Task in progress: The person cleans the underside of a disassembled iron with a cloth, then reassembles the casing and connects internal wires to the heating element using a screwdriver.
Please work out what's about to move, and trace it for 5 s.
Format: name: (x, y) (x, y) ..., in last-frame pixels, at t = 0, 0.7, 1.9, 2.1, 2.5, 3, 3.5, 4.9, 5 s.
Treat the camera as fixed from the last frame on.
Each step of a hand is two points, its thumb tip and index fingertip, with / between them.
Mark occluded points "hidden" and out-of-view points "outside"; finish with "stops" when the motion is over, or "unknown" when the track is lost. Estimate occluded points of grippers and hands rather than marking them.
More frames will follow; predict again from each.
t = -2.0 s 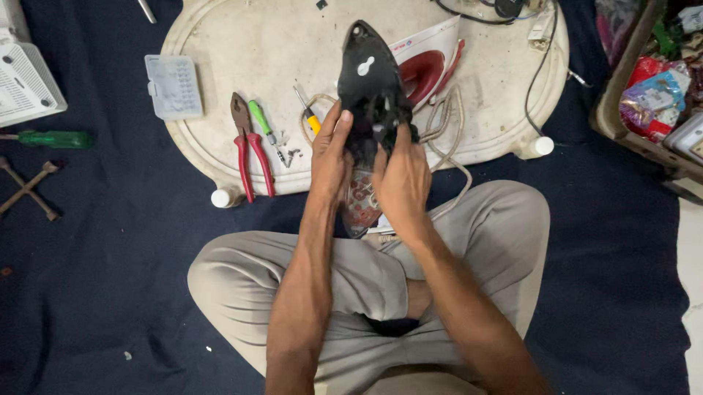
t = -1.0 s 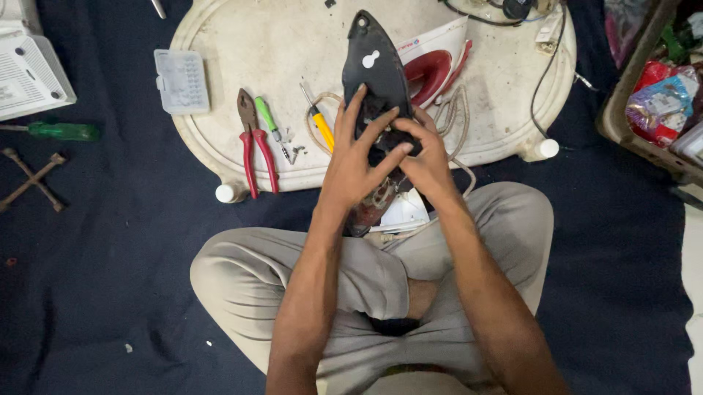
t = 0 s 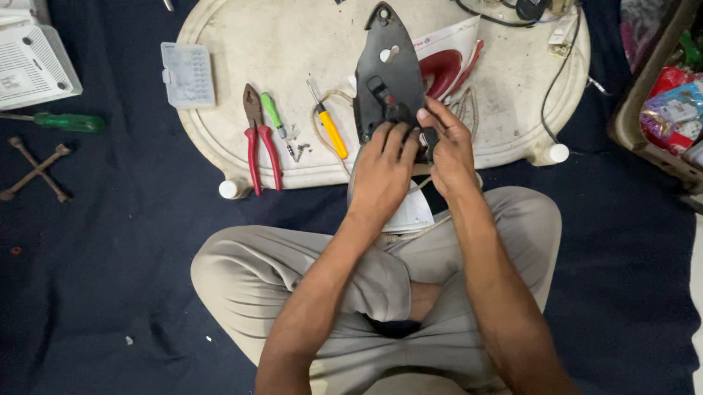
dark grey iron cover plate: (389, 79) (392, 85) (392, 88) (399, 88) (385, 96) (408, 87) (400, 88) (389, 95) (383, 97)
black cloth: (398, 126) (379, 128) (387, 129) (400, 147) (383, 136) (390, 112) (391, 116) (404, 120) (390, 115)
left hand: (410, 158)/(415, 130) (384, 155)/(381, 135) (395, 158)/(382, 133) (394, 161)/(396, 132) (385, 155)/(383, 132) (385, 139)/(378, 100) (382, 138)/(380, 110) (396, 145)/(394, 99) (392, 135)/(380, 93)
right hand: (422, 115)/(417, 97) (418, 129)/(420, 108) (414, 137)/(421, 116) (424, 133)/(429, 111) (409, 139)/(414, 120) (421, 132)/(427, 113) (419, 136)/(423, 118) (417, 159)/(425, 122) (410, 157)/(418, 124)

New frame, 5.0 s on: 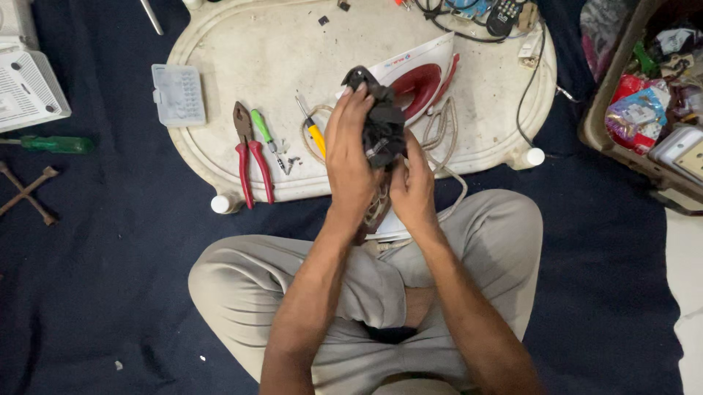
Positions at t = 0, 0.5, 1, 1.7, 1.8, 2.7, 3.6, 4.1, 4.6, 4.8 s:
dark grey iron cover plate: (373, 108) (386, 110) (386, 114) (394, 112) (386, 114) (395, 116) (381, 119) (388, 116) stops
black cloth: (381, 123) (341, 129) (398, 147) (391, 134) (386, 140) (390, 151) (384, 146) (387, 151) (386, 147) (368, 145)
left hand: (384, 142)/(372, 102) (344, 142)/(331, 112) (382, 161)/(387, 130) (373, 165)/(372, 117) (383, 159)/(377, 119) (385, 175)/(387, 137) (391, 160)/(376, 125) (386, 172)/(379, 149) (379, 159)/(378, 129) (371, 150)/(358, 136)
right hand: (401, 164)/(408, 132) (404, 152)/(410, 125) (405, 161)/(417, 124) (406, 158)/(413, 128) (407, 160)/(414, 129) (412, 154)/(420, 129) (404, 160)/(410, 130) (408, 155)/(413, 128) stops

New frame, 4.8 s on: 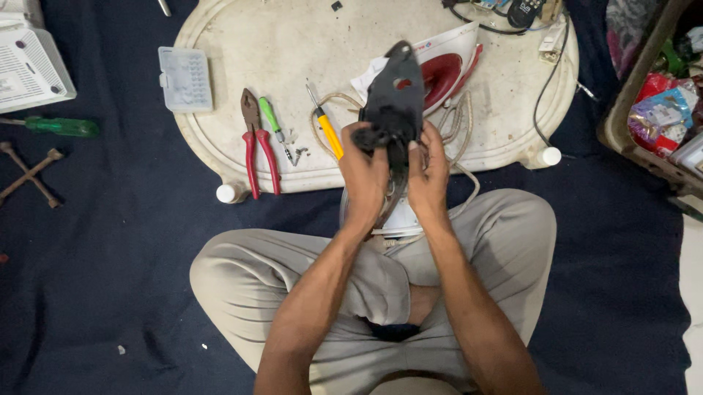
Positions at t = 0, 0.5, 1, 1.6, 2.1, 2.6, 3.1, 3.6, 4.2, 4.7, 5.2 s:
dark grey iron cover plate: (395, 104) (401, 101) (401, 99) (410, 100) (415, 98) (395, 98) (394, 108) (373, 114) (377, 118) stops
black cloth: (376, 136) (390, 139) (399, 136) (390, 131) (349, 117) (386, 136) (352, 126) (353, 127) (368, 137) (365, 110) (414, 142)
left hand: (378, 141)/(366, 126) (384, 148)/(383, 128) (391, 161)/(387, 144) (383, 161)/(381, 129) (347, 125)/(338, 101) (385, 159)/(385, 143) (350, 133)/(357, 120) (383, 129)/(379, 121) (380, 147)/(366, 129) (360, 153)/(348, 119) (411, 171)/(415, 143)
right hand: (412, 144)/(420, 118) (417, 143)/(426, 116) (415, 161)/(430, 121) (421, 144)/(434, 120) (422, 142)/(433, 120) (417, 137)/(424, 112) (413, 139)/(420, 116) (387, 161)/(396, 131) (396, 155)/(402, 125) (402, 144)/(403, 120) (446, 141)/(417, 128)

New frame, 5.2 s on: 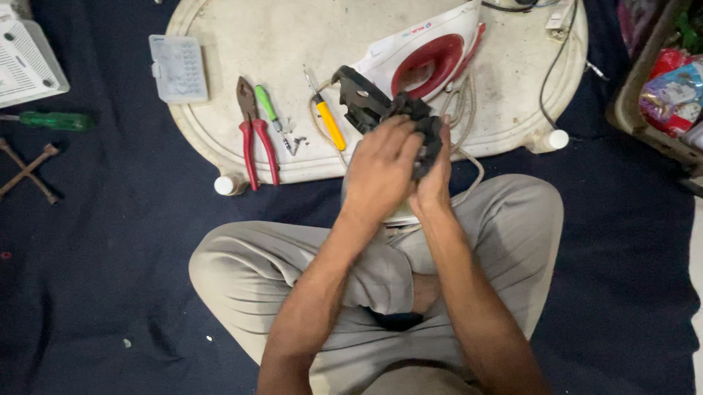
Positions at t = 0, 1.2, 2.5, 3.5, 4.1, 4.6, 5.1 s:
dark grey iron cover plate: (377, 108) (417, 158) (400, 146) (405, 153) (407, 154) (401, 154) (392, 152)
black cloth: (415, 129) (404, 142) (433, 184) (427, 167) (395, 177) (418, 163) (416, 142)
left hand: (413, 160)/(416, 131) (392, 160)/(402, 141) (413, 192)/(430, 183) (393, 176)/(418, 152) (377, 184)/(391, 167) (403, 166)/(411, 151) (419, 155)/(415, 147)
right hand: (449, 128)/(418, 115) (439, 136)/(423, 132) (435, 136)/(412, 131) (433, 134)/(413, 129) (432, 138)/(415, 130) (433, 136)/(417, 130) (428, 153)/(417, 140)

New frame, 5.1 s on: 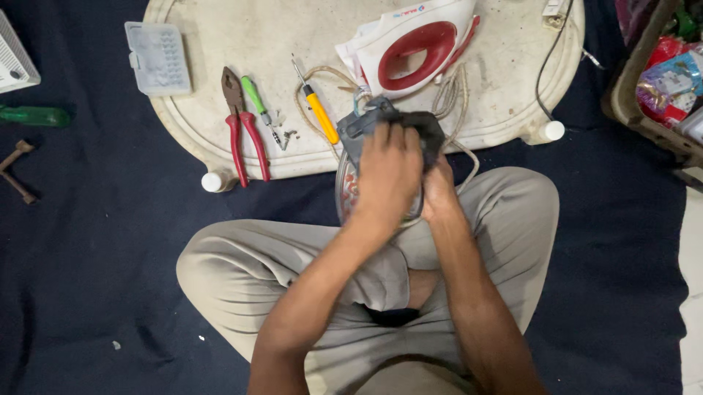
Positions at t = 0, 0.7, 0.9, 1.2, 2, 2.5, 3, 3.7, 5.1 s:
dark grey iron cover plate: (384, 145) (396, 155) (397, 154) (397, 154) (391, 152) (397, 155) (396, 167) (392, 169) (349, 145)
black cloth: (409, 134) (360, 130) (358, 121) (367, 109) (401, 149) (362, 122) (377, 132) (383, 125) (424, 132)
left hand: (412, 147)/(407, 140) (368, 146)/(362, 129) (369, 141)/(363, 120) (379, 135)/(374, 104) (400, 170)/(406, 149) (361, 140)/(354, 107) (381, 150)/(375, 123) (380, 148)/(380, 126) (416, 154)/(411, 112)
right hand: (421, 145)/(410, 132) (422, 137)/(409, 123) (425, 138)/(413, 120) (420, 142)/(410, 120) (433, 137)/(415, 118) (421, 137)/(410, 119) (403, 145)/(406, 110) (413, 136)/(401, 124) (416, 157)/(426, 123)

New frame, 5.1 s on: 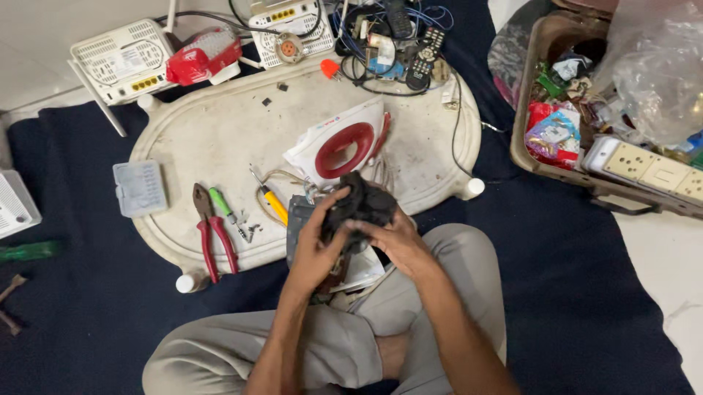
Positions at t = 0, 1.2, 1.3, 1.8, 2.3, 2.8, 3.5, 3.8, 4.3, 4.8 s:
dark grey iron cover plate: (308, 233) (308, 233) (308, 233) (294, 225) (292, 230) (299, 227) (317, 213) (323, 201) (360, 177) (351, 178)
black cloth: (358, 208) (564, 116) (564, 116) hidden hidden hidden hidden hidden hidden hidden
metal iron soleplate with heating element: (332, 274) (332, 274) (332, 274) (332, 274) (332, 274) (332, 274) (332, 274) (332, 274) (328, 238) (322, 237)
left hand: (356, 227)/(346, 193) (347, 224)/(340, 196) (341, 218)/(335, 195) (309, 211)/(309, 199) (330, 243)/(310, 209) (338, 227)/(309, 205) (303, 215)/(301, 194) (305, 207)/(287, 193) (316, 235)/(294, 237) (310, 226)/(303, 230)
right hand: (365, 227)/(369, 197) (404, 185)/(407, 170) (361, 199)/(363, 183) (325, 228)/(324, 203) (334, 242)/(320, 197) (343, 224)/(331, 192) (362, 201)/(336, 185) (376, 204)/(346, 178) (412, 173)/(380, 170) (339, 214)/(328, 191)

